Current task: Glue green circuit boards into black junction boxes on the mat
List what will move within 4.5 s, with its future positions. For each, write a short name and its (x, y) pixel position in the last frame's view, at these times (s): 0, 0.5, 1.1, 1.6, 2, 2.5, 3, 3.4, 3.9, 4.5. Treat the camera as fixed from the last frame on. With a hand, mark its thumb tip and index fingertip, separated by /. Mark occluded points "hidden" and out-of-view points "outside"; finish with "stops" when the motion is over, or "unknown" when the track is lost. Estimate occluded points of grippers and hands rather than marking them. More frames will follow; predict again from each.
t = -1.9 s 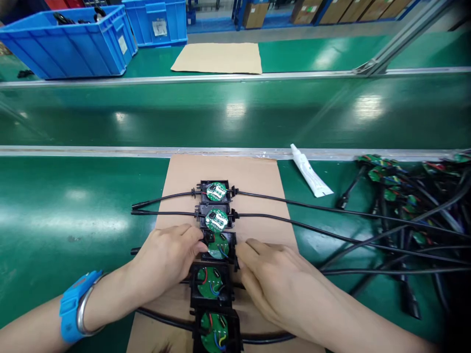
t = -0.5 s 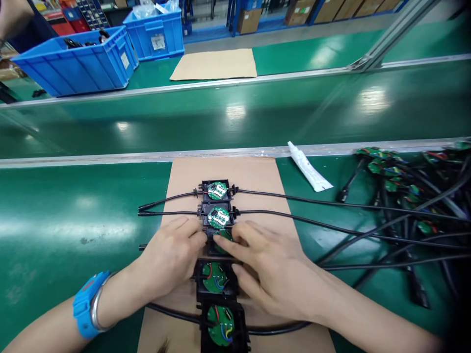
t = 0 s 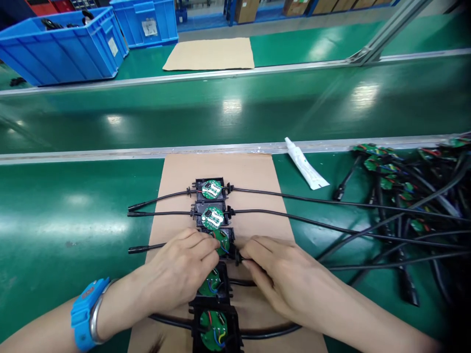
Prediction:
black junction box with wired circuit board: (211, 216) (211, 216) (211, 216) (211, 216) (211, 218) (209, 218) (207, 219) (206, 218) (198, 223) (213, 220)
black junction box with wired circuit board: (222, 243) (221, 241) (222, 242) (217, 262) stops
left hand: (206, 263)/(217, 261) (207, 264)/(229, 249) (206, 263)/(231, 245) (186, 244)/(206, 236) (182, 219)/(191, 219) (189, 219)/(192, 223) (192, 218)/(192, 235) (191, 225)/(184, 234) (186, 222)/(183, 225) (205, 236)/(212, 237)
right hand: (251, 258)/(250, 268) (246, 246)/(244, 259) (245, 241)/(238, 246) (247, 226)/(241, 227) (256, 233)/(239, 232) (234, 224)/(221, 225) (227, 227)/(217, 228) (218, 230)/(210, 228) (207, 238)/(210, 240) (239, 227)/(238, 234)

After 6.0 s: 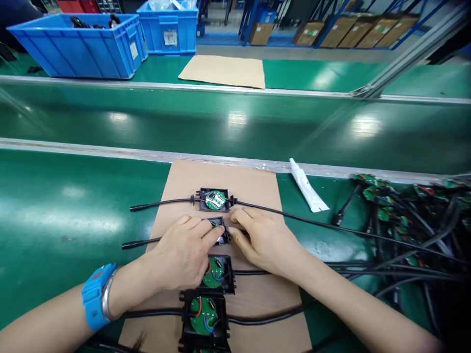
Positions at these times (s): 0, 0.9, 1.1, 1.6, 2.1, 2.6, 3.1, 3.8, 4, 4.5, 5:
black junction box with wired circuit board: (214, 200) (217, 198) (216, 200) (213, 198) (212, 208) (211, 207) (197, 210) (216, 208) stops
black junction box with wired circuit board: (219, 230) (209, 240) stops
left hand: (208, 249)/(222, 230) (194, 194)/(192, 197) (201, 194)/(194, 196) (196, 196)/(196, 194) (195, 202)/(196, 208) (190, 204)/(191, 214) (186, 210)/(190, 217) (210, 219)/(215, 221) (209, 218)/(214, 221) (205, 220)/(223, 215) (204, 220)/(219, 216)
right hand: (233, 226)/(232, 227) (247, 202)/(241, 210) (237, 196)/(239, 207) (226, 203)/(213, 201) (224, 216)/(212, 211) (224, 215)/(215, 213) (192, 224)/(201, 231) (241, 222)/(234, 223) (235, 213)/(233, 221) (237, 212)/(234, 215) (231, 213)/(231, 224)

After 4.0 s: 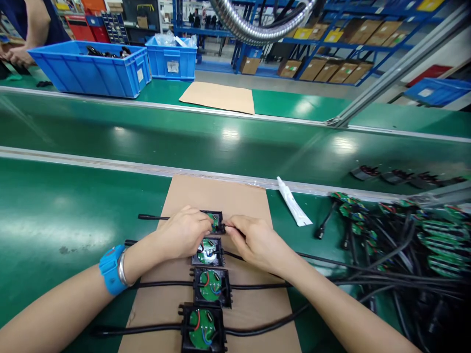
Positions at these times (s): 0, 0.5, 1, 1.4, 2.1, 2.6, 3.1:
black junction box with wired circuit board: (213, 222) (216, 221) (215, 221) (214, 219) (215, 222) (203, 224) (198, 222)
left hand: (207, 231)/(211, 234) (203, 233)/(220, 228) (202, 233)/(215, 229) (201, 229)/(220, 225) (200, 239)/(224, 224) (187, 217)/(194, 210) (183, 229)/(185, 235)
right hand: (231, 226)/(228, 234) (232, 225)/(229, 228) (227, 226)/(227, 237) (229, 224)/(225, 225) (231, 222)/(224, 225) (214, 230)/(208, 226) (201, 244)/(199, 232)

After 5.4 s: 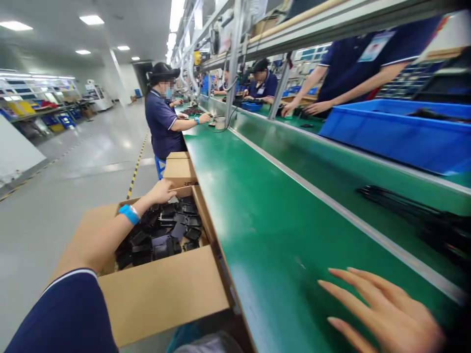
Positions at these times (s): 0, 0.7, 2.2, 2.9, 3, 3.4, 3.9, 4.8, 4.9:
black plastic junction box: hidden hidden (275, 250) outside outside hidden hidden hidden hidden
left hand: (179, 192)/(179, 186) (175, 203)/(174, 198) (263, 234)/(266, 241) unknown
right hand: (332, 306)/(320, 286) (187, 228)/(189, 222) outside unknown

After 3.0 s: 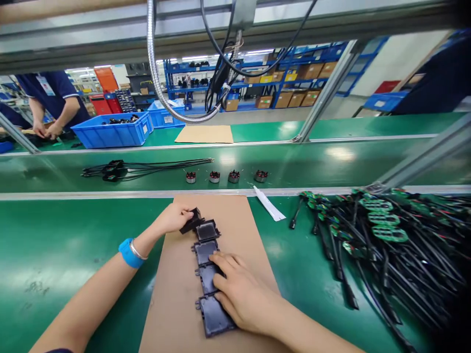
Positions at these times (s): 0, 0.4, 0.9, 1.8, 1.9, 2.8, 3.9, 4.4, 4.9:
black plastic junction box: (191, 221) (211, 214) (210, 219) stops
black plastic junction box: (207, 253) (216, 251) (217, 263) stops
black plastic junction box: (210, 278) (218, 277) (224, 285) stops
black plastic junction box: (217, 315) (222, 310) hidden hidden hidden (220, 325) stops
bunch of green circuit boards with black cables: hidden hidden hidden (395, 239) (453, 283) (243, 208) (206, 216) (183, 212) (165, 208)
left hand: (196, 216)/(193, 215) (213, 212)/(214, 208) (207, 215)/(212, 214) (437, 317)/(461, 298) unknown
right hand: (219, 296)/(219, 292) (225, 298)/(224, 289) (277, 249)/(283, 248) (419, 261)/(466, 281) (422, 315)/outside outside unknown

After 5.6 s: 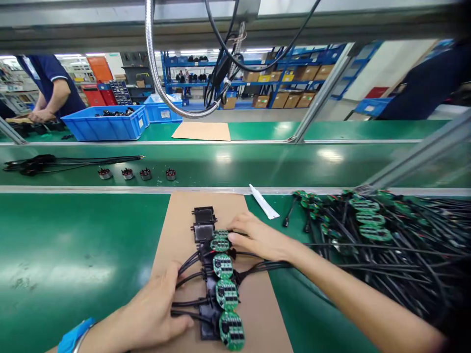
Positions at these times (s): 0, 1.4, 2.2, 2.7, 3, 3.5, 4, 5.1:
round green circuit board with cables: (222, 235) (204, 210) stops
round green circuit board with cables: (220, 245) (222, 268) (205, 232) (203, 228) stops
round green circuit board with cables: (223, 266) hidden (223, 269) (224, 272) (222, 277) (217, 250) (208, 253) (208, 251)
round green circuit board with cables: (227, 294) (217, 271) (217, 271) (217, 271) (217, 271) (217, 271) (217, 271) (207, 278)
round green circuit board with cables: (232, 330) hidden hidden (211, 278) stops
left hand: (186, 322)/(186, 279) (184, 244)/(183, 240) (182, 230)/(182, 234) (187, 278)/(188, 279) (187, 278)/(188, 280) (180, 246)/(183, 249) (174, 251)/(174, 255) (190, 274)/(196, 270)
right hand: (234, 242)/(235, 239) (230, 232)/(230, 230) (225, 228)/(224, 233) (235, 265)/(232, 262) (231, 282)/(233, 273) (232, 258)/(226, 246) (231, 255)/(223, 249) (237, 283)/(224, 274)

